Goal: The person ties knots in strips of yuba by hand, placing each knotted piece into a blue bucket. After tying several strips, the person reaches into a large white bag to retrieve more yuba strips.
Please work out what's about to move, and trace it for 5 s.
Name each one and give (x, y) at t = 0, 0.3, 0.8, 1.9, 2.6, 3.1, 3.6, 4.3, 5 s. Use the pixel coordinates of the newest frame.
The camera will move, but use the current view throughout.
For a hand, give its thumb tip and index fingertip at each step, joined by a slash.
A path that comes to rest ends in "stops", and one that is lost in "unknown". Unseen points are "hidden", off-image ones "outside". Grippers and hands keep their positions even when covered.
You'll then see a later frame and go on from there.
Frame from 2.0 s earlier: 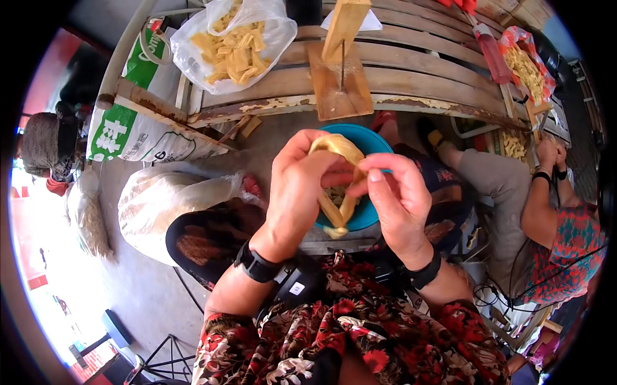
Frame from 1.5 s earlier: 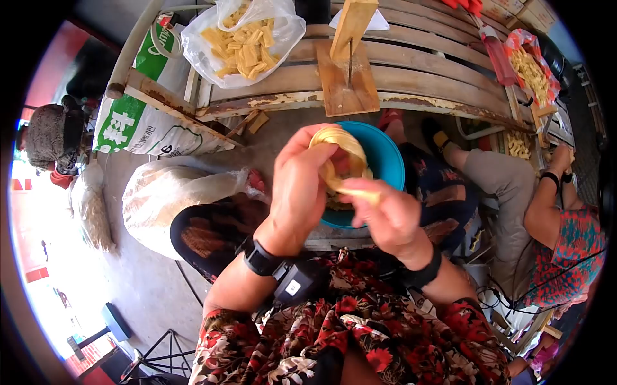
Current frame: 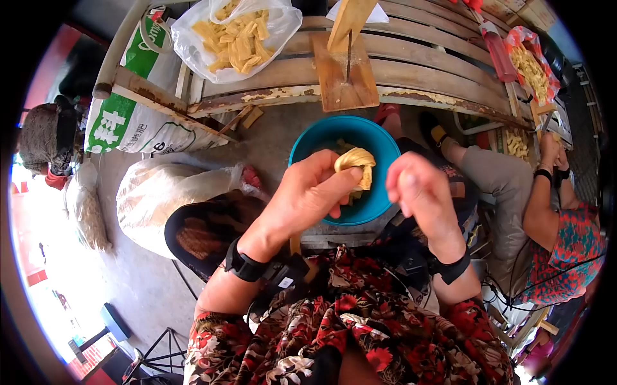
yellow yuba strip: (357, 166) (353, 178) (381, 215) (363, 88) (354, 189) (358, 199) (343, 195) (353, 196) (341, 205)
left hand: (360, 174)/(353, 182) (324, 182)/(326, 174) (355, 203)/(353, 192) (362, 91)/(360, 92) (349, 185)/(361, 161) (352, 192)/(356, 165) (354, 210)/(360, 213) (325, 205)/(328, 199) (305, 190)/(309, 214)
right hand: (392, 174)/(390, 185) (401, 175)/(392, 202) (364, 196)/(362, 221) (390, 70)/(373, 80) (366, 171)/(358, 188) (373, 187)/(369, 153) (369, 195)/(362, 167) (411, 173)/(380, 185) (379, 204)/(376, 223)

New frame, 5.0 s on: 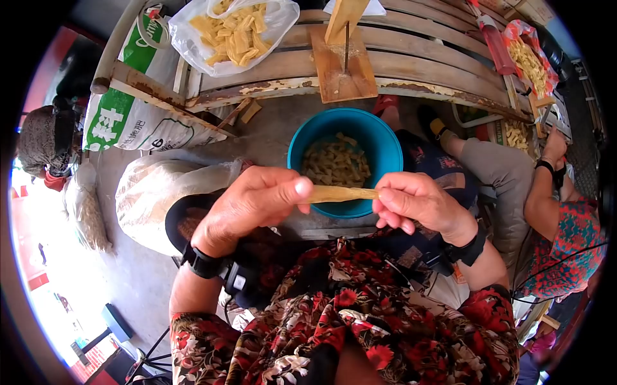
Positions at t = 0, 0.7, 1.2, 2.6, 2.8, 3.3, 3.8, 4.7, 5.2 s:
yellow yuba strip: (341, 193) (345, 188) (347, 183) (331, 206) (335, 192) (327, 205) (320, 202) (344, 240) (364, 145)
left hand: (305, 178)/(309, 203) (311, 173)/(315, 180) (302, 165)/(306, 184) (319, 182)/(319, 172) (318, 205)/(321, 170) (313, 198)/(318, 178) (312, 213)/(316, 220) (342, 234)/(345, 246) (348, 148)/(345, 152)
right hand: (380, 192)/(377, 212) (376, 193)/(359, 216) (392, 198)/(389, 218) (325, 215)/(329, 199) (329, 204)/(335, 188) (321, 224)/(328, 215) (328, 214)/(342, 204) (357, 246)/(367, 238) (381, 151)/(386, 154)

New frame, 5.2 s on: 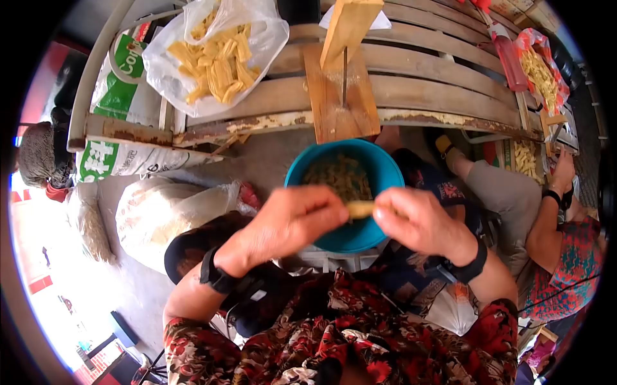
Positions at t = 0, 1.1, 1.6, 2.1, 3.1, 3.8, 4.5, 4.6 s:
large white woven sack: (157, 218) (157, 218) (157, 218) (171, 240) (173, 246) (175, 269) (186, 268) (191, 268)
left hand: (341, 216)/(339, 215) (167, 229)/(174, 223) (189, 228)/(198, 222) (111, 297)/(107, 278) (151, 277)/(146, 267) (96, 327)/(99, 321) (108, 287)/(103, 277) (111, 281)/(105, 273)
right hand: (378, 216)/(384, 215) (337, 211)/(342, 210) (248, 215)/(255, 211) (174, 229)/(146, 210) (136, 257)/(124, 253) (121, 259)/(113, 246) (91, 291)/(91, 281) (78, 303)/(83, 296)

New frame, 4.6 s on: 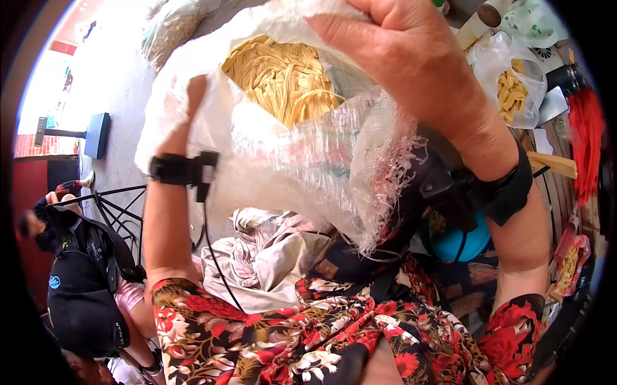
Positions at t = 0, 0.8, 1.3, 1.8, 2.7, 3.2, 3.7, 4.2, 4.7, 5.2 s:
large white woven sack: (294, 154) (319, 163) (337, 166) (346, 162) (362, 147) (346, 167) (346, 179) (353, 171) (342, 172) (339, 188)
bundle of yellow yuba strips: (284, 83) (284, 83) (284, 83) (352, 75) (345, 88) (385, 79) (335, 113) (382, 87) (403, 130) (299, 157)
left hand: (213, 75)/(210, 62) (266, 118)/(263, 112) (301, 118)/(297, 112) (291, 128)/(290, 122) (301, 96)/(290, 87) (300, 149)/(301, 140) (300, 190)/(291, 181) (313, 113)/(302, 102) (298, 141)/(294, 134) (240, 205)/(242, 182)
right hand: (318, 17)/(324, 31) (395, 82)/(408, 100) (431, 96)/(439, 113) (447, 100)/(452, 115) (455, 98)/(458, 112) (405, 67)/(411, 81) (424, 77)/(427, 89) (439, 88)/(442, 100) (424, 56)/(420, 67) (422, 54)/(416, 57)

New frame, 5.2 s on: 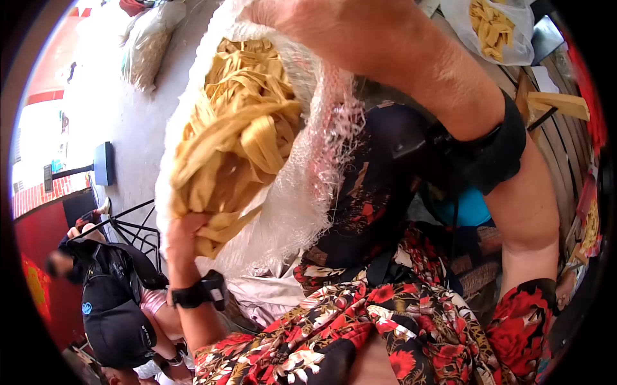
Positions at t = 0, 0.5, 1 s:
large white woven sack: (294, 178) (234, 153) (284, 199)
bundle of yellow yuba strips: (233, 159) (269, 164) (161, 187)
left hand: (207, 211)/(208, 188) (231, 198)/(235, 186) (87, 258)/(79, 234)
right hand: (263, 5)/(276, 10) (247, 66)/(248, 62) (269, 57)/(278, 43)

